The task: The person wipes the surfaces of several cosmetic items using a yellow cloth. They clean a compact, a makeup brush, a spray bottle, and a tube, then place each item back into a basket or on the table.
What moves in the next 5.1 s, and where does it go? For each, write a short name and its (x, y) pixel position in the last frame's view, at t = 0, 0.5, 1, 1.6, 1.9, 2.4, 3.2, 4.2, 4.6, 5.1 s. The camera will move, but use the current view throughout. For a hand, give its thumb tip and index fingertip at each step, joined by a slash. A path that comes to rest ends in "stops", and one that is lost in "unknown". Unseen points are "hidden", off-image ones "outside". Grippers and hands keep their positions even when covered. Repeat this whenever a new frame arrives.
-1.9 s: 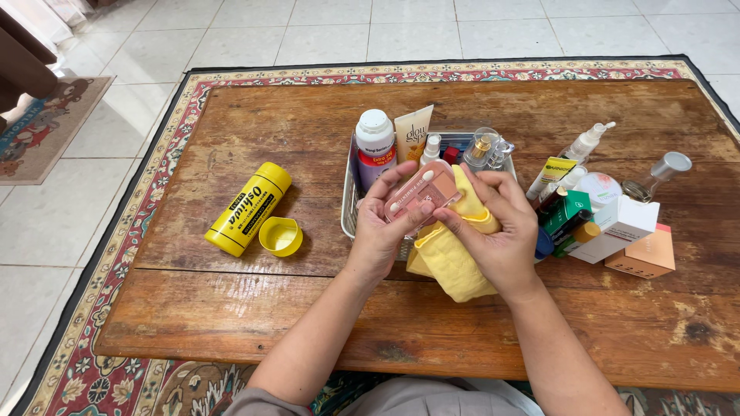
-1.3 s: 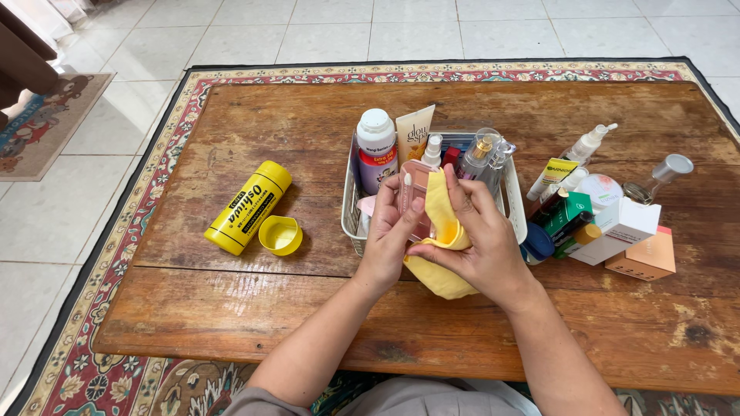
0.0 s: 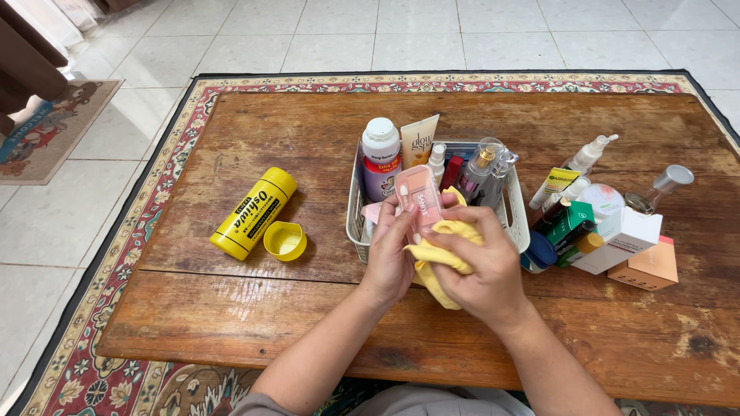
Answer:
pink makeup compact with clear lid: (420, 201) (450, 203) (416, 190) (424, 211) (415, 207) (450, 220) (387, 193) (437, 207) (442, 201) (403, 187)
yellow cloth: (446, 246) (465, 243) (440, 236) (446, 270) (514, 215) (466, 254) (493, 310) (457, 312) (457, 312) (442, 321)
left hand: (412, 203)/(417, 188) (442, 229)/(454, 186) (421, 210)/(421, 168) (396, 197)/(435, 187) (387, 187)/(430, 179) (442, 227)/(462, 225) (399, 202)/(372, 165) (405, 199)/(397, 188) (429, 215)/(414, 185) (382, 190)/(371, 164)
right hand: (432, 254)/(427, 230) (461, 223)/(478, 210) (420, 265)/(429, 195) (422, 292)/(458, 281) (529, 222)/(542, 183) (461, 216)/(471, 207) (465, 279)/(449, 263) (450, 234)/(472, 196) (455, 227)/(482, 191) (426, 316)/(416, 270)

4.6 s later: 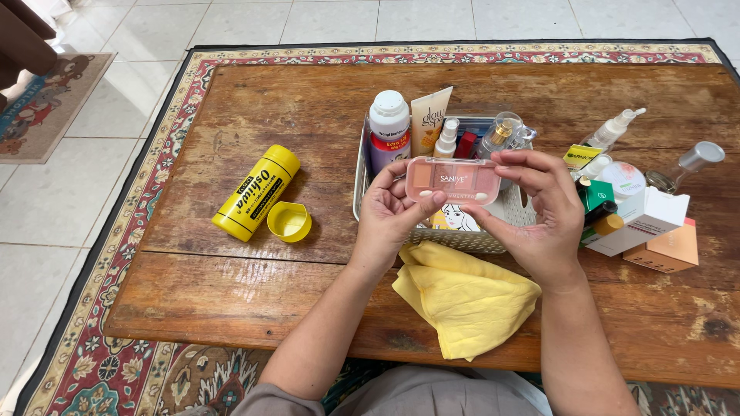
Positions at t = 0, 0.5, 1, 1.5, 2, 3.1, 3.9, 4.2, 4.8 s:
pink makeup compact with clear lid: (452, 181) (411, 167) (409, 208) (390, 194) (370, 179) (550, 145) (504, 159) (506, 154) (519, 212)
yellow cloth: (466, 298) (449, 306) (480, 229) (426, 231) (435, 303) (461, 303) stops
pink windowed cardboard box: (380, 194) (380, 194) (380, 194) (380, 194) (380, 194) (419, 193) (503, 173) (472, 158) (494, 166)
left hand: (438, 196)/(423, 164) (389, 170)/(377, 142) (387, 166)/(429, 148) (379, 180)/(418, 155) (348, 167)/(337, 131) (381, 204)/(395, 195) (505, 176)/(512, 159) (505, 185)/(518, 173) (480, 224)/(541, 206)
right hand: (467, 210)/(497, 171) (432, 301)/(423, 254) (491, 217)/(504, 183) (421, 270)/(406, 208) (415, 287)/(423, 256) (567, 168)/(578, 145) (507, 179)/(494, 173) (520, 181)/(503, 177) (539, 190)/(514, 189)

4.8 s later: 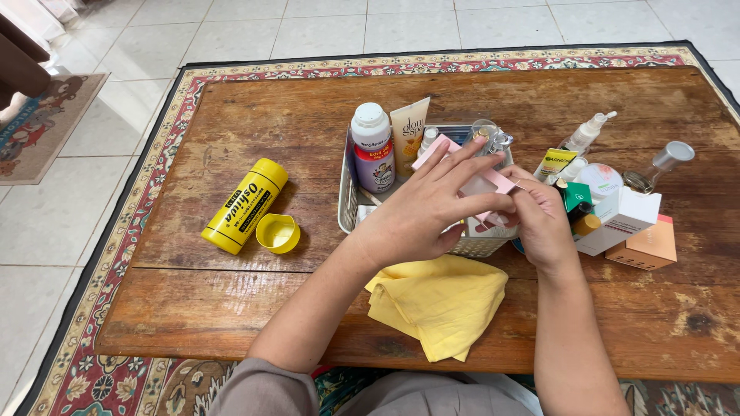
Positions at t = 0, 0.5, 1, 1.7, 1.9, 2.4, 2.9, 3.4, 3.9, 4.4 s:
pink makeup compact with clear lid: (495, 211) (504, 167) (492, 179) (507, 175) (498, 180) (476, 193) hidden hidden hidden hidden
pink windowed cardboard box: (465, 168) (446, 172) (441, 164) (444, 182) (466, 176) (480, 187) (482, 188) (478, 183) stops
left hand: (455, 225)/(509, 204) (447, 192)/(460, 157) (463, 212)/(455, 146) (478, 206)/(493, 148) (479, 198)/(475, 130) (476, 199)/(471, 140) (475, 207)/(486, 162) (469, 200)/(481, 169) (468, 200)/(472, 167) (465, 195)/(475, 173)
right hand: (511, 190)/(489, 189) (518, 187)/(507, 184) (517, 197)/(518, 171) (504, 186)/(518, 162) (486, 179)/(484, 174) (509, 172)/(523, 159) (514, 170)/(511, 169) (502, 174)/(496, 171) (504, 175)/(495, 172) (499, 178)/(500, 162)

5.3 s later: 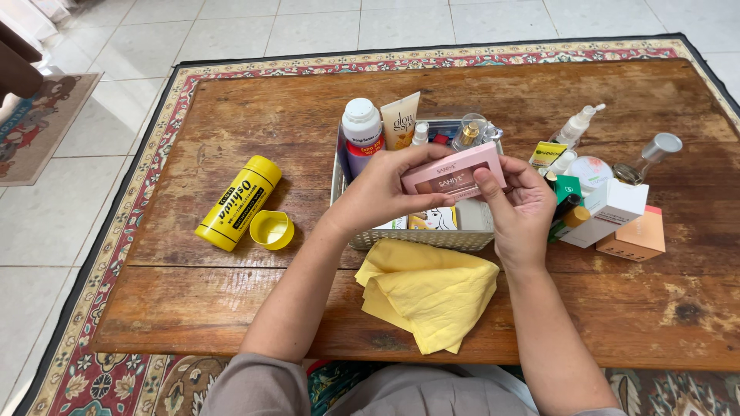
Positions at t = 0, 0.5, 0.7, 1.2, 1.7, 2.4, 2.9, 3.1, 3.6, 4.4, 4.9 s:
pink makeup compact with clear lid: (451, 181) (387, 138) (396, 145) hidden hidden (431, 221) (413, 215) (373, 177) (415, 184) (682, 242) hidden
yellow cloth: (430, 292) (405, 296) (406, 293) (470, 185) (461, 203) (439, 207) (453, 214) (462, 227) (417, 307) (417, 307) (439, 319)
pink windowed cardboard box: (453, 176) (388, 135) (396, 142) (388, 180) (384, 205) (427, 220) (410, 214) (368, 175) (411, 183) (679, 239) (660, 231)
left hand: (445, 205)/(451, 158) (367, 154)/(379, 128) (378, 156)/(387, 142) (404, 171)/(425, 160) (394, 185)/(420, 199) (446, 223)/(386, 163) (414, 198)/(389, 185) (356, 161)/(346, 162) (399, 182)/(375, 149) (458, 296)/(454, 278) (406, 342)/(465, 287)
right hand: (477, 175)/(484, 158) (411, 317)/(406, 268) (416, 307)/(386, 263) (471, 197)/(508, 159) (472, 195)/(487, 173) (471, 233)/(449, 182) (446, 221)/(471, 193) (481, 202)/(482, 179) (440, 238)/(468, 193) (639, 256)/(692, 257) (636, 240)/(654, 244)

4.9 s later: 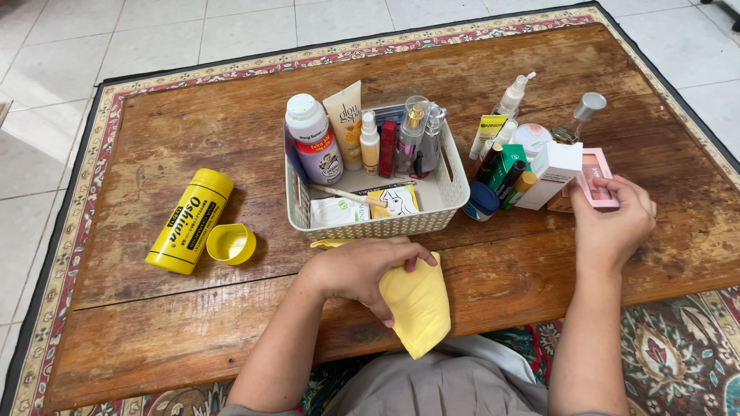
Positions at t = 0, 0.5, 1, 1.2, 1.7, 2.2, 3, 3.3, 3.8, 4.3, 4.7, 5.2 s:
yellow cloth: (410, 298) (404, 297) (370, 299) (380, 298) (381, 296) (381, 299) (398, 119) (425, 124) (455, 121) (447, 123) (438, 120) (429, 118)
thin cream makeup brush pencil: (349, 195) (349, 195) (349, 195) (352, 198) (358, 205) (371, 169) hidden hidden (403, 139) (423, 157) (412, 191) hidden
left hand: (384, 328)/(432, 263) (399, 299)/(420, 272) (407, 274)/(413, 264) (362, 207)/(363, 200) (332, 200)/(351, 194) (364, 183)/(364, 173) (385, 179)/(389, 154) (399, 196)/(406, 174) (386, 185)/(391, 162) (401, 200)/(410, 184) (414, 197)/(425, 198) (402, 192)/(415, 218)
right hand: (579, 190)/(594, 191) (543, 208)/(546, 203) (422, 288)/(410, 254) (423, 287)/(409, 266) (421, 288)/(408, 263) (416, 291)/(407, 262) (423, 163)/(463, 119) (422, 158)/(401, 156) (468, 147)/(426, 125) (476, 135)/(422, 133) (460, 141)/(427, 140) (453, 142)/(422, 142)

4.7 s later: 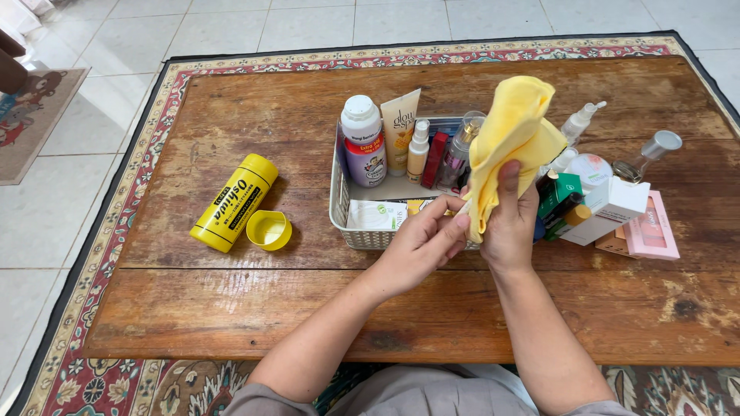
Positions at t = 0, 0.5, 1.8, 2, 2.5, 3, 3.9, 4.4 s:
yellow cloth: (511, 144) (502, 141) (444, 181) (453, 181) (404, 226) (455, 186) (494, 239) (446, 281)
thin cream makeup brush pencil: (464, 209) hidden (458, 266) (434, 234) (376, 156) (366, 159) (354, 158) (334, 156)
small beige pencil cap: hidden hidden hidden hidden hidden hidden (399, 226) (368, 219)
left hand: (467, 216)/(477, 218) (454, 208)/(461, 237) (442, 230)/(436, 196) (427, 216)/(421, 186) (399, 197)/(389, 175) (371, 170)/(379, 152) (345, 160)/(350, 145) (320, 159)/(319, 143)
right hand: (525, 167)/(486, 160) (516, 166)/(481, 161) (472, 185)/(474, 164) (484, 187)/(490, 156) (416, 234)/(417, 184) (472, 183)/(463, 163) (570, 171)/(512, 173) (464, 265)/(470, 226)

